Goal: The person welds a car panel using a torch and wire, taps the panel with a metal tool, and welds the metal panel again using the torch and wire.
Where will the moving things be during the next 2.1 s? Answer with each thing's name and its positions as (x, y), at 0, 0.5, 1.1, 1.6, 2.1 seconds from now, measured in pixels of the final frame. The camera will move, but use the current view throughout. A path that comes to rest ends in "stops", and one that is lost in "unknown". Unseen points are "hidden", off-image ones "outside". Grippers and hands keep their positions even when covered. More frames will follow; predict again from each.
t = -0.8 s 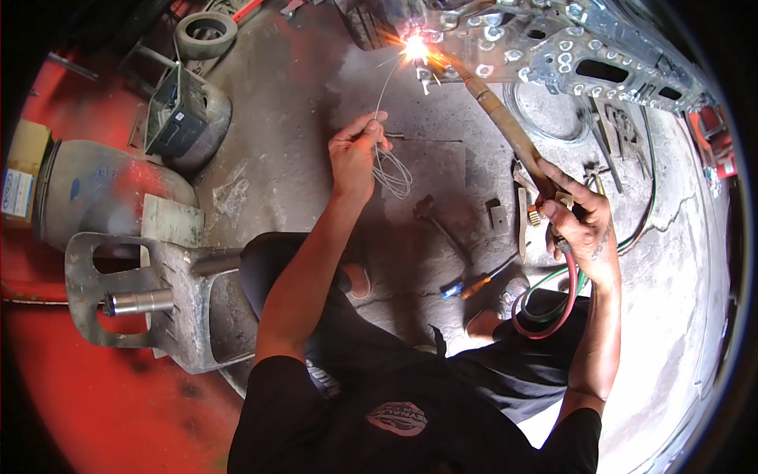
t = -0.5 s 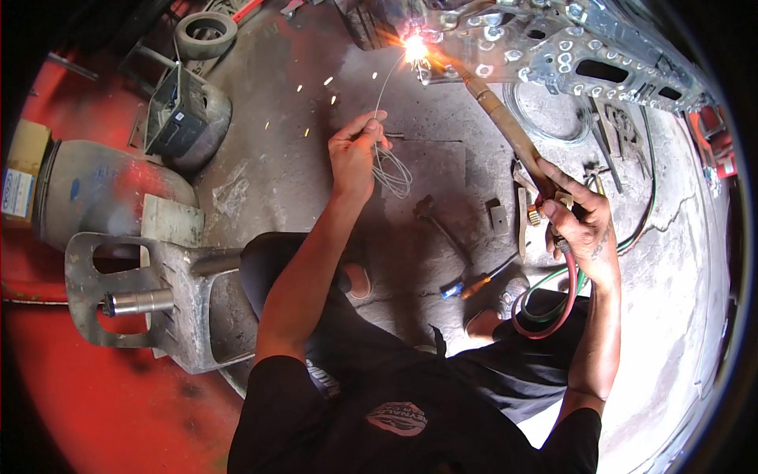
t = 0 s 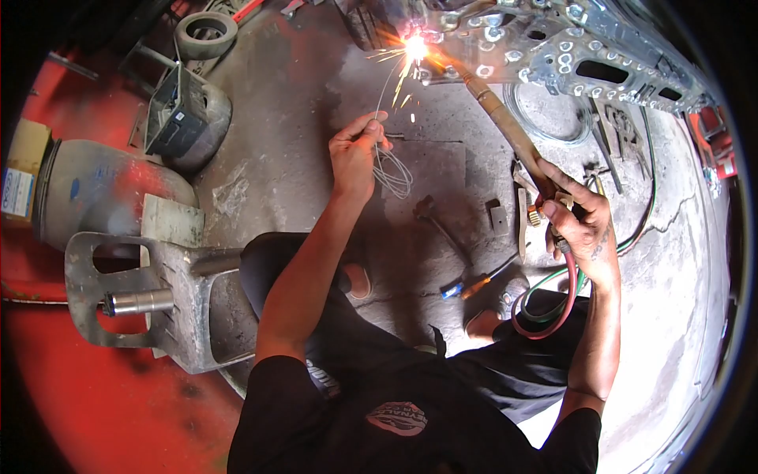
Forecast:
gas welding torch with hoses: (522, 146) (522, 146) (521, 146) (519, 148) (518, 165)
coiled thin filler wire: (384, 160) (384, 160) (384, 159) (381, 159) (358, 159)

